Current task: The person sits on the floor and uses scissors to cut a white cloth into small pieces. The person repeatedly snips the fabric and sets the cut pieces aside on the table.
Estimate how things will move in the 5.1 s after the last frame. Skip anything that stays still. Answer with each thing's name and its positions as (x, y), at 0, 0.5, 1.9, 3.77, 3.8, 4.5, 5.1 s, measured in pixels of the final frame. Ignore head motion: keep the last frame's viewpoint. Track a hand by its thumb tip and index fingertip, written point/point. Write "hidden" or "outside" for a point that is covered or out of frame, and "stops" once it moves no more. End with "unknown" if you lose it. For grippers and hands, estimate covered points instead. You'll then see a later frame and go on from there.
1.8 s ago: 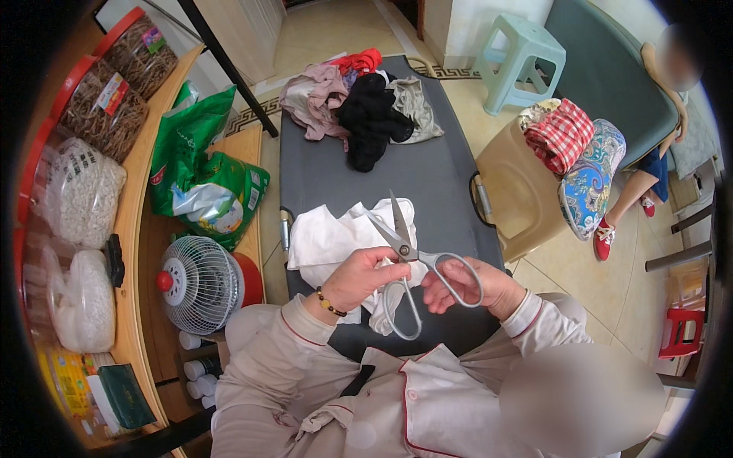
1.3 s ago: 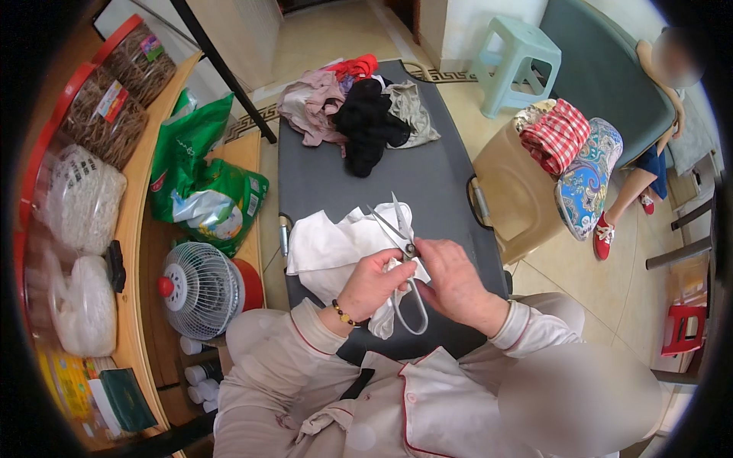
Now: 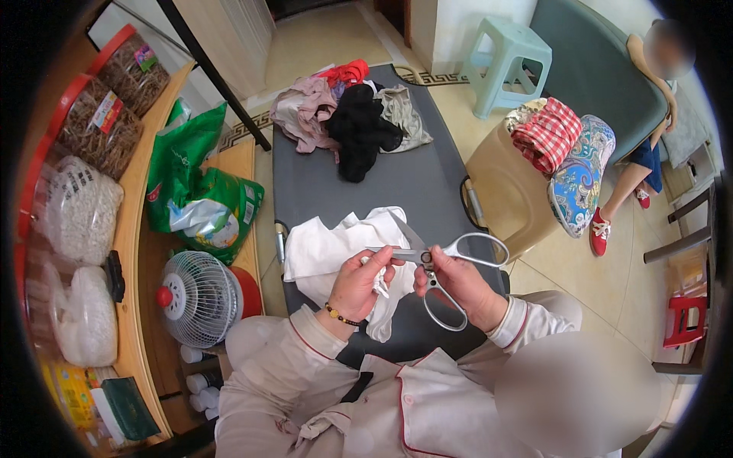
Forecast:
silver metal scissors: (426, 258) (424, 253) (411, 286) (419, 277) (419, 276) (424, 258) (416, 261)
small crumpled white cloth scrap: (378, 278) (379, 274) (384, 278) (345, 239) (345, 237) (372, 250) (385, 256)
left hand: (385, 249)/(397, 252) (386, 248)/(396, 253) (393, 285)/(389, 273) (351, 234)/(355, 220) (353, 236)/(358, 224) (379, 247)/(376, 241) (397, 252)/(392, 249)
right hand: (435, 245)/(421, 271) (434, 245)/(421, 265) (410, 286)/(411, 304) (420, 272)/(421, 297) (421, 271)/(421, 295) (426, 257)/(420, 277) (410, 271)/(407, 266)

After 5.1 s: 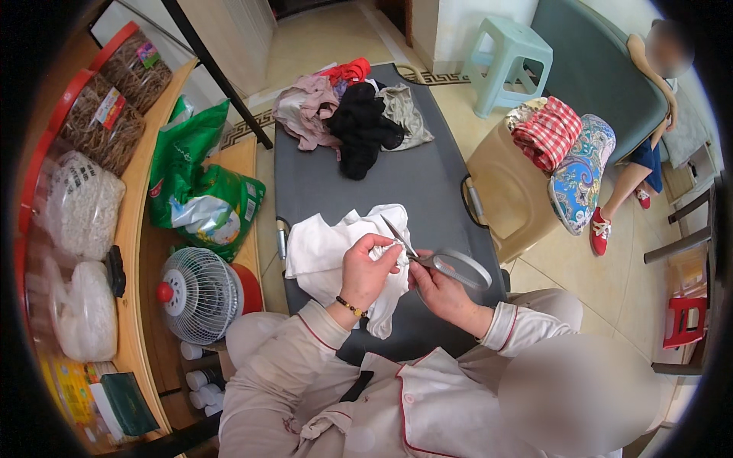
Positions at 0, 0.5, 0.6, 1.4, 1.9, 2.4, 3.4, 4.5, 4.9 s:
silver metal scissors: (418, 258) (417, 261) (417, 262) (421, 245) (424, 247) (410, 260) (430, 243) (409, 285) (411, 282)
small crumpled white cloth scrap: (387, 252) (385, 254) (384, 254) (370, 240) (391, 283) (391, 283) (387, 288) (393, 278) (393, 275)
left hand: (399, 248)/(394, 245) (400, 248)/(395, 247) (399, 248)/(395, 247) (374, 232)/(377, 228) (395, 261)/(408, 257) (406, 257)/(407, 269) (395, 265)/(404, 267) (392, 282)/(385, 273) (393, 280)/(389, 274)
right hand: (412, 267)/(408, 263) (412, 270)/(410, 262) (412, 271)/(411, 263) (427, 245)/(418, 269) (432, 263)/(427, 236) (422, 269)/(416, 244) (432, 242)/(419, 257) (406, 286)/(413, 304) (409, 286)/(419, 304)

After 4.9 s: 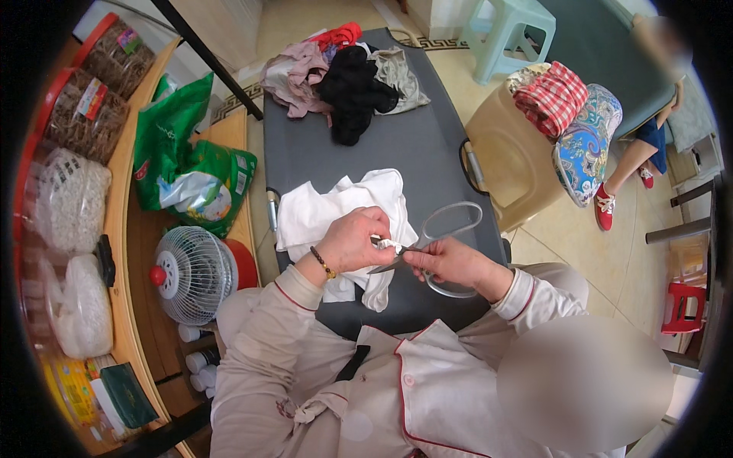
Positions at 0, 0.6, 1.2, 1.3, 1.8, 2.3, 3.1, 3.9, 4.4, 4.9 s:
silver metal scissors: (407, 252) (406, 255) (409, 254) (413, 249) (418, 229) (415, 234) (413, 233) (414, 234) (420, 228) (419, 227)
small crumpled white cloth scrap: (387, 244) (381, 241) (381, 239) (375, 230) (385, 227) (390, 230) (388, 230) (387, 230) (375, 226) (387, 222)
left hand: (387, 250)/(383, 244) (385, 251)/(385, 245) (383, 244)/(389, 239) (377, 234)/(385, 228) (380, 220)/(382, 213) (383, 219)/(388, 218) (385, 220)/(388, 218) (385, 221)/(390, 221) (377, 213)/(384, 213) (380, 222)/(388, 211)
right hand: (405, 256)/(415, 275) (407, 255)/(417, 276) (411, 252)/(418, 272) (414, 245)/(419, 267) (417, 231)/(411, 241) (408, 243)/(405, 235) (406, 243)/(405, 239) (409, 243)/(407, 237) (420, 229)/(414, 243) (416, 234)/(411, 234)

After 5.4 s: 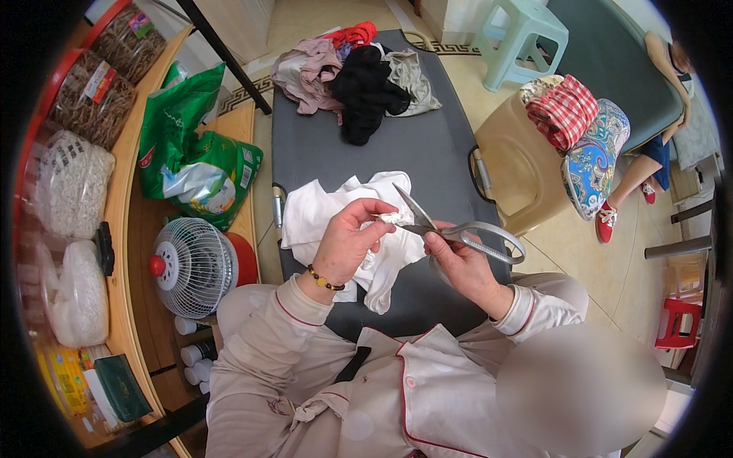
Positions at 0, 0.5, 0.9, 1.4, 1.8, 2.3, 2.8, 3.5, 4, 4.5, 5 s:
silver metal scissors: (431, 229) (425, 237) (418, 240) (423, 239) (421, 238) (422, 234) (421, 239) stops
small crumpled white cloth scrap: (392, 219) (399, 223) (393, 226) (396, 226) (395, 226) (385, 226) (386, 228) (381, 230) stops
right hand: (428, 238)/(422, 230) (419, 246)/(415, 235) (413, 249)/(412, 234) (414, 250)/(413, 238) (414, 247)/(411, 238) (420, 241)/(415, 245) (415, 248)/(411, 242) (413, 251)/(410, 246) (419, 241)/(416, 258) (414, 250)/(410, 248) (417, 245)/(413, 255)

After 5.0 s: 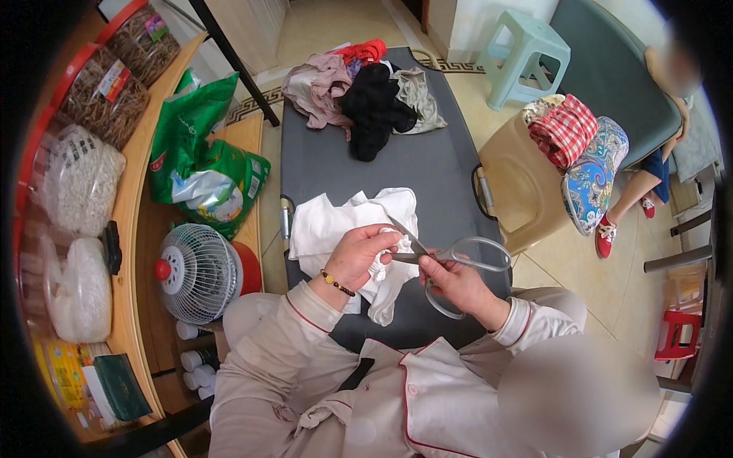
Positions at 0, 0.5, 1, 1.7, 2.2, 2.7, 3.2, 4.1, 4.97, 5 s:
small crumpled white cloth scrap: (386, 243) (386, 241) (384, 241) (387, 241) (385, 243) (382, 241) (384, 244) (359, 253) (362, 257) (365, 254)
left hand: (396, 234)/(403, 235) (401, 238)/(404, 236) (396, 242)/(400, 239) (401, 239)/(405, 236) (398, 239)/(401, 239) (393, 235)/(400, 236) (393, 238)/(398, 239) (359, 230)/(368, 229) (374, 238)/(379, 237) (377, 237)/(382, 238)
right hand: (422, 259)/(418, 269) (420, 263)/(414, 261) (422, 261)/(417, 274) (425, 257)/(416, 267) (421, 263)/(415, 266) (424, 257)/(420, 270) (419, 265)/(417, 274) (425, 255)/(426, 265) (419, 246)/(416, 264) (418, 244)/(416, 262)

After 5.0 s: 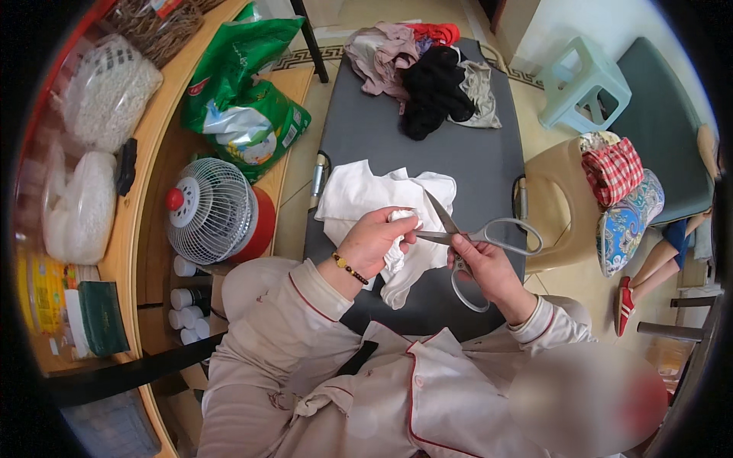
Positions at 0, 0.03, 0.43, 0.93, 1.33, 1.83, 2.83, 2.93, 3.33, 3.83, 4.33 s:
silver metal scissors: (456, 236) (457, 232) (449, 233) (440, 229) stops
small crumpled white cloth scrap: (397, 231) (402, 229) (412, 219) (406, 221) (405, 226) (396, 226) (401, 228) stops
left hand: (416, 216)/(419, 216) (419, 215)/(423, 217) (428, 213)/(429, 222) (424, 212)/(425, 215) (422, 216)/(424, 218) (417, 216)/(420, 220) (418, 213)/(422, 217) (420, 216)/(423, 219) (425, 224)/(429, 225) (421, 230)/(424, 230) (417, 219)/(424, 222)
right hand: (457, 235)/(449, 253) (457, 233)/(449, 251) (447, 236)/(441, 245) (439, 233)/(434, 240) (441, 237)/(437, 249) (441, 236)/(436, 250) (441, 236)/(436, 242) (441, 236)/(437, 241) (436, 243)/(432, 241) (435, 244)/(430, 245) (441, 237)/(438, 249)

